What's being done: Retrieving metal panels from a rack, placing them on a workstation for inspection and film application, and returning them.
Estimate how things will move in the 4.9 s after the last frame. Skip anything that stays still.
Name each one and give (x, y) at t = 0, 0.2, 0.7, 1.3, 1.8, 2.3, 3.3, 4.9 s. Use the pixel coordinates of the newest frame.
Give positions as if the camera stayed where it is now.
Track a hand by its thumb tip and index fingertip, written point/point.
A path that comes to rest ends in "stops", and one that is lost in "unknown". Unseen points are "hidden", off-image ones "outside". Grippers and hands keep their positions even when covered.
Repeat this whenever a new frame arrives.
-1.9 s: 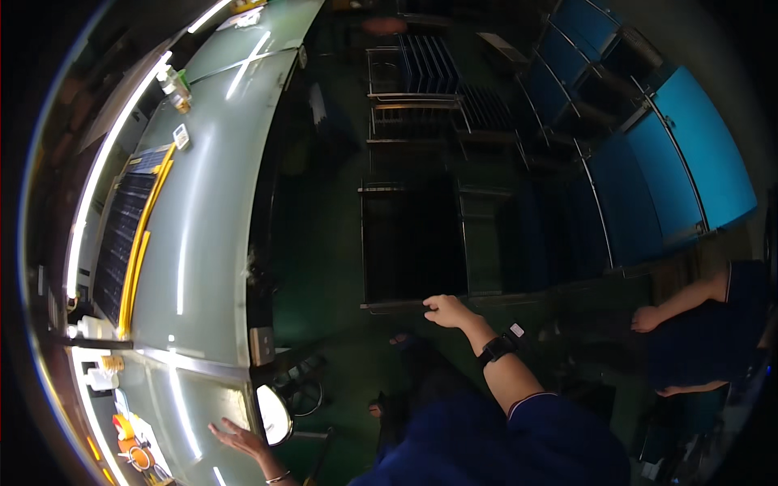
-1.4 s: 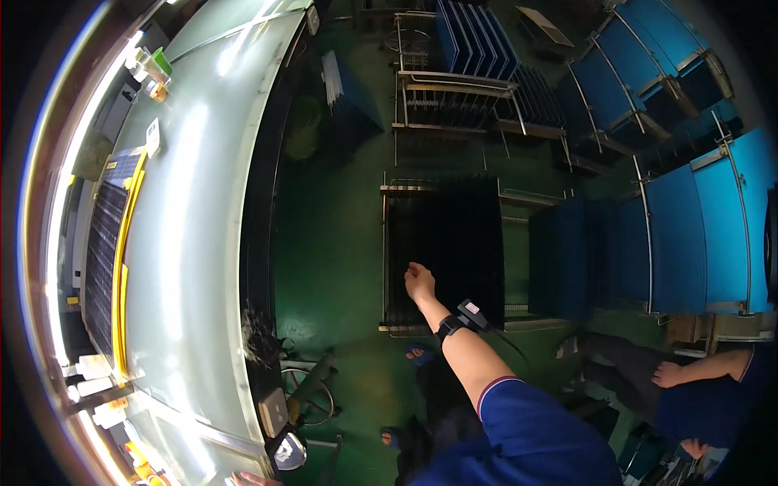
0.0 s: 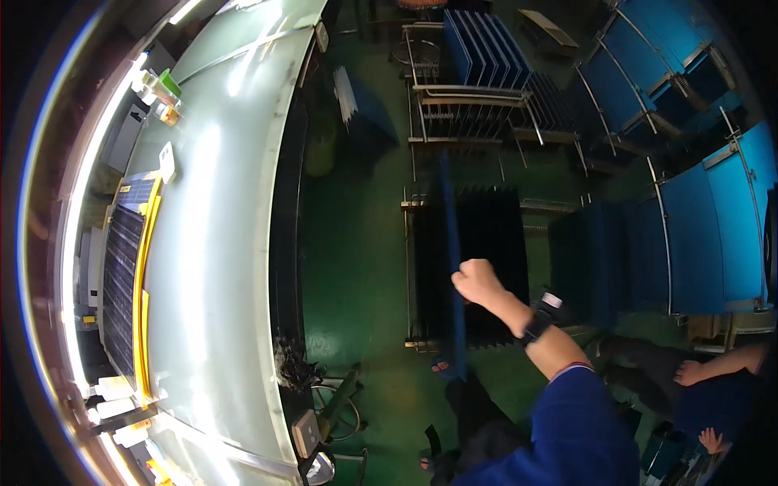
blue metal panel: (451, 261) (508, 260) (566, 436) (524, 440) (536, 293) (502, 279) (445, 281) (431, 269)
left hand: outside (281, 482)/(264, 482) (293, 475)/(276, 471) (433, 464)/(440, 462) (502, 404)/(504, 407) (463, 388)/(466, 384) (439, 374)/(444, 370) (424, 381)/(447, 382)
right hand: (457, 272)/(465, 278) (545, 263)/(557, 281) (736, 373)/(721, 374) (697, 414)/(682, 422) (598, 319)/(605, 349) (514, 326)/(525, 347) (454, 306)/(461, 317) (435, 281)/(438, 282)

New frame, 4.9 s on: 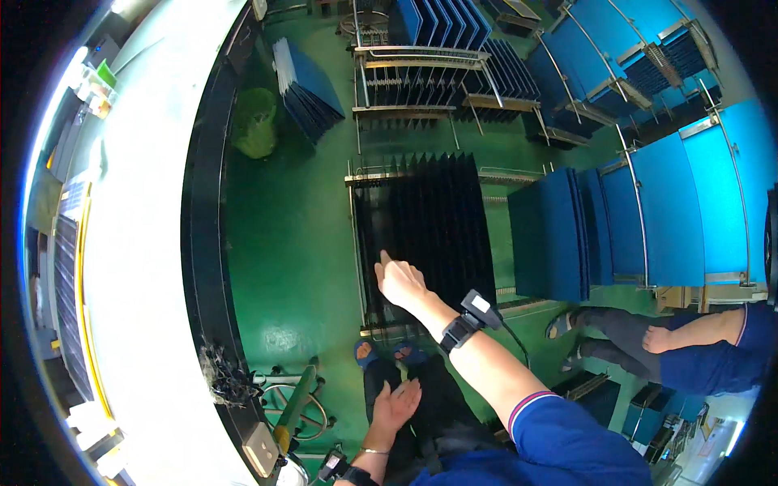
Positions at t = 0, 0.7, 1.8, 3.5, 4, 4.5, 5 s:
blue metal panel: hidden hidden (566, 484) outside outside outside outside
left hand: (387, 375)/(413, 374) (386, 406)/(394, 402) (486, 474)/(486, 455) outside outside outside outside
right hand: (386, 263)/(391, 264) (395, 258)/(406, 259) (736, 252)/(745, 183) outside outside unknown

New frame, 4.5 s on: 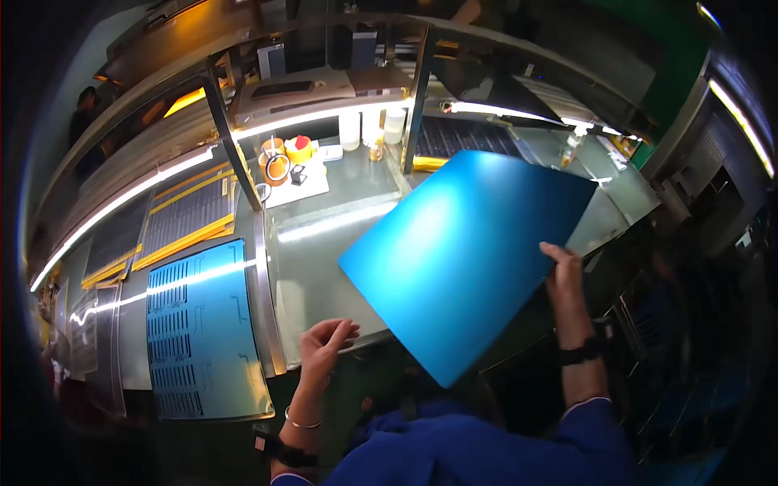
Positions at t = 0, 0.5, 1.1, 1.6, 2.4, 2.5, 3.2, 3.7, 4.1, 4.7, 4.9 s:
blue metal panel: (468, 249) (418, 267) (376, 264) (369, 258) stops
clear film with black pattern: (201, 334) (201, 334) (201, 334) (199, 344) (183, 345) (166, 324) (171, 319) (232, 325) (338, 319) (372, 293) (383, 267)
left hand: (346, 322)/(352, 322) (347, 275)/(368, 260) (306, 352)/(303, 347) (277, 413)/(272, 403) (281, 386)/(271, 374) (263, 352)/(245, 338) (271, 338)/(251, 325) (240, 391)/(266, 378) (298, 402)/(301, 393) (296, 360)/(280, 327) (314, 341)/(315, 318)
right hand: (544, 245)/(543, 236) (452, 310)/(429, 291) (409, 331)/(395, 323) (334, 339)/(325, 331) (233, 350)/(228, 355) (172, 316)/(160, 320) (169, 283)/(157, 289) (280, 301)/(252, 297) (366, 415)/(349, 404) (484, 314)/(484, 309) (491, 270)/(491, 260)

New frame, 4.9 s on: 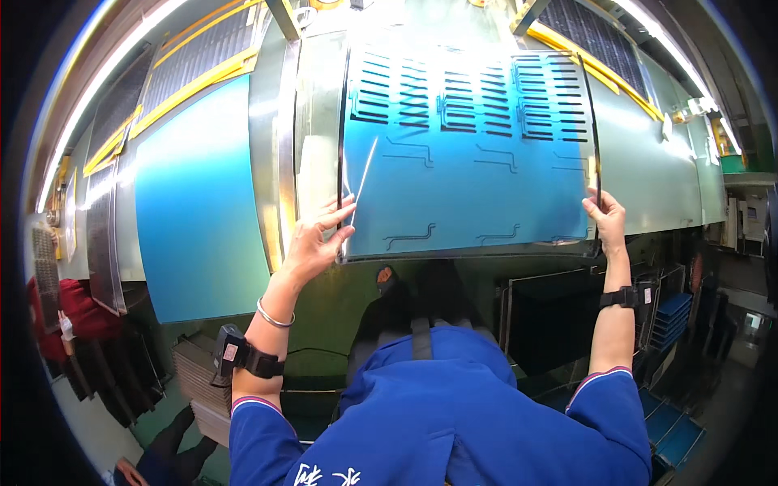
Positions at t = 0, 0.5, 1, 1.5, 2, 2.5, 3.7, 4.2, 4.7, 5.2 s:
blue metal panel: (468, 152) (468, 152) (468, 152) (468, 152) (468, 152) (468, 152) (468, 152) (468, 152) (468, 152) (491, 160)
left hand: (346, 231)/(352, 200) (356, 257)/(365, 203) (352, 252)/(362, 198) (341, 269)/(349, 218) (342, 272)/(350, 221) (360, 261)/(353, 223) (354, 61)/(344, 43) (361, 89)/(337, 67) (396, 278)/(380, 245) (369, 259)/(388, 266)
right hand: (585, 201)/(588, 188) (585, 191)/(588, 180) (594, 193)/(594, 175) (552, 79)/(552, 66) (552, 75)/(549, 68) (545, 78)/(556, 67) (571, 244)/(595, 190) (534, 90)/(538, 74) (577, 227)/(594, 207) (537, 248)/(525, 231)

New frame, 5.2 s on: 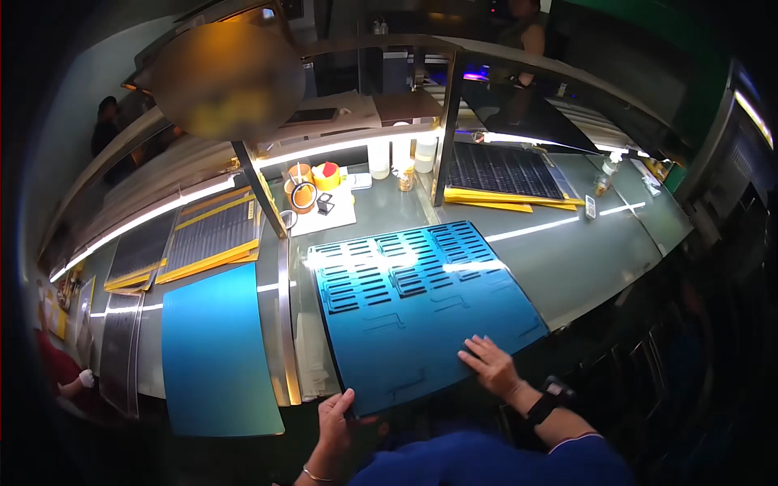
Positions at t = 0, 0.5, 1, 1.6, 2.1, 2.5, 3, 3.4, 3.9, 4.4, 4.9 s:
blue metal panel: (419, 310) (442, 270) (411, 305) (413, 291) (430, 298) stops
blue metal panel: (219, 352) (219, 352) (219, 352) (224, 352) (197, 370) (269, 352) (305, 362) (309, 365) (311, 369) stops
clear film with black pattern: hidden hidden hidden hidden hidden (275, 378) (306, 371) (310, 373) (312, 377) stops
left hand: (348, 389)/(364, 395) (356, 373)/(350, 367) (347, 381)/(346, 388) (231, 422)/(238, 421) (190, 441)/(181, 432) (268, 479)/(266, 468) (345, 468)/(339, 443) (401, 465)/(401, 456) (401, 470)/(396, 462) (395, 470)/(393, 460) (391, 464)/(384, 452)
right hand: (479, 362)/(463, 352) (516, 209)/(524, 182) (418, 288)/(415, 263) (445, 352)/(443, 318) (441, 366)/(439, 346) (409, 335)/(366, 361) (385, 380)/(382, 382) (384, 398)/(377, 397) (383, 405)/(377, 403) (381, 408)/(376, 407) (385, 407)/(382, 409)

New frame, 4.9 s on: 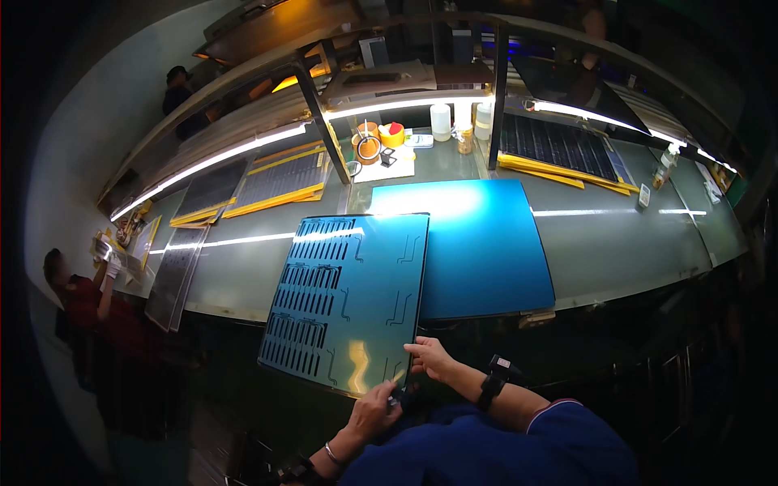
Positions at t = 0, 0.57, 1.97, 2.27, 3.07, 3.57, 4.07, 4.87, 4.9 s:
blue metal panel: (349, 301) (355, 295) (371, 298) (402, 286) (656, 434) (648, 421) (635, 408) (621, 407) (620, 406)
clear film with black pattern: (346, 301) (347, 285) (327, 269) (273, 253) (363, 256) (418, 270) (430, 271) (439, 269) (439, 270)
left hand: (393, 396)/(390, 383) (386, 321)/(383, 323) (269, 245)/(280, 240) (221, 212)/(220, 213) (259, 193)/(259, 194) (381, 235)/(376, 228) (402, 222)/(396, 216) (415, 203)/(407, 199) (415, 203)/(408, 198)
right hand: (405, 343)/(402, 345) (408, 306)/(405, 308) (429, 299)/(429, 299) (472, 291)/(469, 292) (663, 476)/(665, 473) (643, 446)/(639, 450) (613, 420)/(609, 427) (602, 414)/(598, 418) (602, 413)/(598, 418)

